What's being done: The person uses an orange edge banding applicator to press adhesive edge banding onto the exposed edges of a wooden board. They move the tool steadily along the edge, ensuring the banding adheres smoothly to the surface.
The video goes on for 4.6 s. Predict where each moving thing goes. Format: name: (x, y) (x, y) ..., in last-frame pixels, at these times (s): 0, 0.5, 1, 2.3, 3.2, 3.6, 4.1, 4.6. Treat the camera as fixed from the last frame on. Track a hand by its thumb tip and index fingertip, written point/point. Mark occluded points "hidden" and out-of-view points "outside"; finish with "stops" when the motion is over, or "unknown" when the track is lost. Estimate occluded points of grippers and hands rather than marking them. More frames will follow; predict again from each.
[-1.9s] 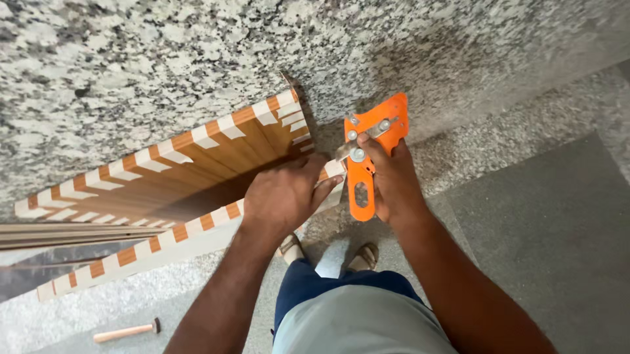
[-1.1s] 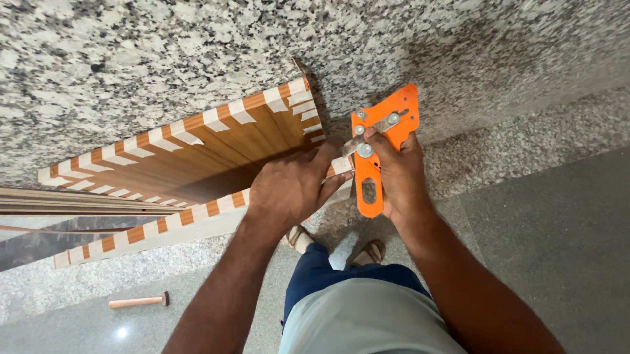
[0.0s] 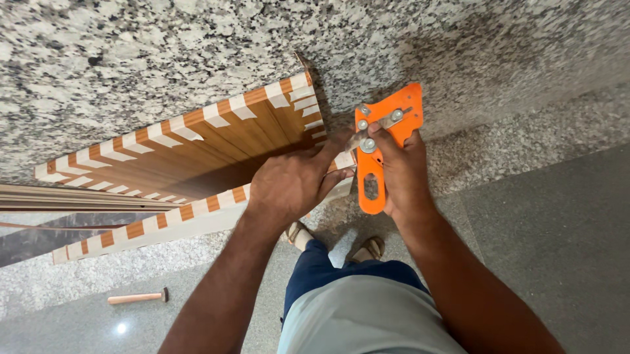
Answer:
orange edge banding trimmer: (383, 130) (381, 129) (379, 128) (382, 131) (383, 138) (385, 140) (388, 143) (395, 161)
wooden board with taped edges: (207, 217) (207, 217) (208, 218) (208, 217) (209, 218) (212, 218) (214, 218) (221, 212)
left hand: (351, 175)/(347, 127) (348, 174)/(343, 131) (347, 174)/(343, 135) (348, 174)/(347, 140) (350, 174)/(347, 144) (352, 176)/(350, 146) (354, 177)/(352, 145) (356, 166)/(357, 136)
right hand: (372, 126)/(370, 116) (371, 130)/(375, 117) (367, 127)/(371, 109) (369, 133)/(370, 119) (372, 141)/(375, 125) (374, 143)/(374, 129) (376, 147)/(377, 132) (379, 165)/(383, 148)

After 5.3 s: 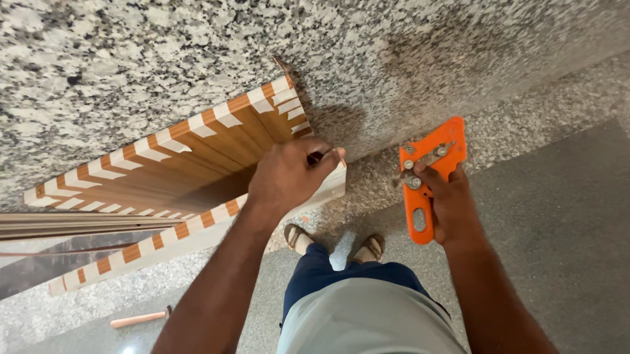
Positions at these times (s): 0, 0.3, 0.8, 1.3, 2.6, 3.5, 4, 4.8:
orange edge banding trimmer: (428, 164) (432, 161) (428, 155) (399, 176) (397, 182) (383, 190) stops
wooden board with taped edges: (207, 232) (211, 227) (204, 223) (215, 229) (223, 228) (223, 229) stops
left hand: (342, 153)/(332, 155) (343, 147)/(326, 155) (325, 142)/(315, 165) (375, 216)/(348, 157) (357, 206)/(338, 180) (363, 208)/(337, 181) (364, 210)/(339, 182) (363, 208)/(341, 188)
right hand: (418, 165)/(424, 153) (420, 160)/(426, 148) (407, 157)/(412, 146) (396, 180)/(405, 181) (411, 177)/(398, 173) (384, 185)/(381, 184) (387, 186)/(377, 178) (381, 185)/(376, 183)

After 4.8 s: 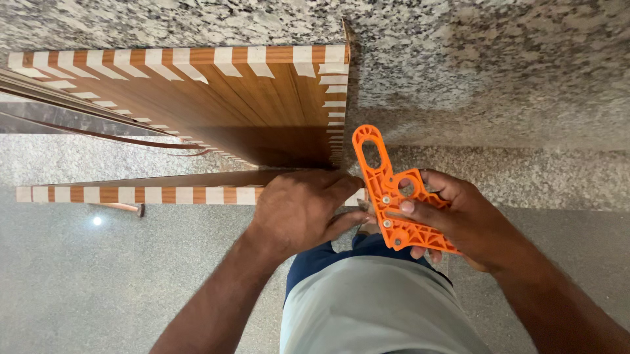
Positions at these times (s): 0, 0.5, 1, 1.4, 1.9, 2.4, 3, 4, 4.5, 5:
orange edge banding trimmer: (396, 205) (396, 202) (394, 201) (393, 199) (395, 197) (394, 197) (393, 197) (392, 195) (403, 178) (434, 177)
wooden board with taped edges: (202, 189) (197, 190) (197, 190) (197, 189) (200, 188) (199, 189) (211, 186) (205, 194) (201, 198) (214, 205)
left hand: (369, 220)/(353, 186) (367, 219)/(356, 186) (365, 219)/(349, 185) (366, 217)/(351, 189) (369, 216)/(353, 183) (371, 215)/(353, 186) (373, 215)/(355, 178) (367, 219)/(353, 190) (382, 239)/(362, 180) (367, 230)/(357, 212)
right hand: (400, 201)/(391, 193) (403, 203)/(391, 192) (397, 198)/(390, 194) (401, 196)/(392, 186) (402, 197)/(389, 189) (402, 196)/(390, 188) (403, 199)/(391, 185) (400, 190)/(393, 180) (409, 175)/(403, 161) (444, 183)/(446, 170)

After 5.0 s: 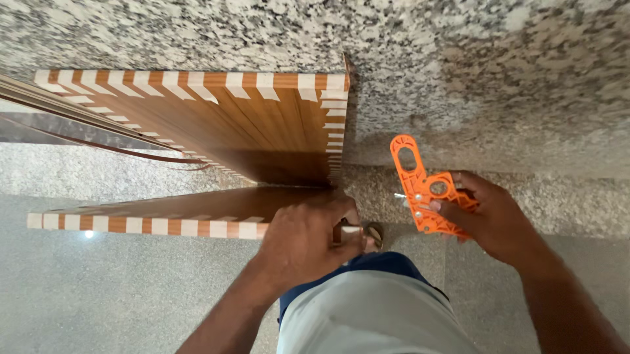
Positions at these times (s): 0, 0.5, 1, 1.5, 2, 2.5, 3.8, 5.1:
orange edge banding trimmer: (425, 197) (424, 163) (418, 159) (413, 159) (390, 157) (381, 148) (381, 199) (378, 188)
wooden board with taped edges: (222, 212) (195, 243) stops
wooden board with taped edges: (236, 124) (236, 124) (228, 123) (222, 142) (213, 148) (208, 150) (194, 176) (189, 175)
left hand: (359, 243)/(351, 227) (335, 212)/(351, 177) (359, 121)/(346, 82) (360, 123)/(341, 117) (347, 171)/(333, 120) (354, 169)/(337, 123) (336, 202)/(329, 165) (350, 204)/(336, 166)
right hand: (434, 202)/(436, 190) (434, 172)/(434, 157) (427, 167)/(425, 151) (423, 164)/(419, 151) (398, 162)/(392, 147) (387, 151)/(378, 140) (383, 202)/(381, 194) (385, 188)/(376, 175)

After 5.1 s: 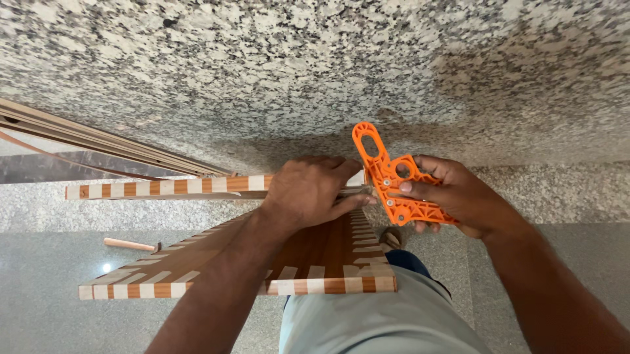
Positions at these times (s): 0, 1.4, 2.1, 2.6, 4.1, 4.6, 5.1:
orange edge banding trimmer: (396, 187) (429, 172) (424, 138) (408, 144) (404, 125) (401, 130) (402, 133)
left hand: (371, 202)/(354, 168) (381, 195)/(375, 140) (395, 165)/(385, 147) (375, 201)/(351, 151) (362, 163)/(361, 128) stops
right hand: (404, 185)/(393, 175) (450, 186)/(437, 189) (442, 149)/(436, 106) (411, 139)/(395, 125) (404, 114)/(401, 111) (402, 117)/(397, 110) (402, 122)/(402, 112)

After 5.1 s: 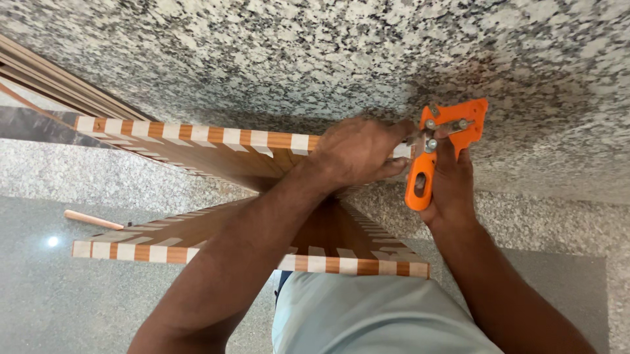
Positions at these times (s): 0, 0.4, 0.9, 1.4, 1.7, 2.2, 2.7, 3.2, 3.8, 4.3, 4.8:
orange edge banding trimmer: (439, 141) (441, 142) (441, 142) (443, 141) (442, 142) (442, 142) (444, 143) (440, 143) (481, 149) (446, 147) (425, 150)
wooden board with taped edges: (248, 158) (246, 159) (248, 159) (253, 157) (254, 156) (256, 155) (259, 153) (265, 147) (257, 141) (293, 120) (293, 120)
left hand: (402, 164)/(410, 130) (402, 167)/(411, 134) (400, 168)/(410, 135) (403, 166)/(411, 131) (403, 168)/(415, 135) (403, 168)/(412, 135) (404, 171)/(412, 134) (412, 165)/(420, 115) (372, 149)/(370, 124) (408, 170)/(428, 141) (420, 166)/(410, 135)
right hand: (444, 131)/(439, 122) (445, 133)/(437, 126) (444, 134)/(442, 125) (445, 135)/(444, 125) (444, 135)/(441, 129) (444, 134)/(442, 127) (444, 136)/(441, 129) (450, 136)/(441, 130) (503, 157)/(481, 139) (457, 154)/(451, 131) (436, 161)/(426, 141)

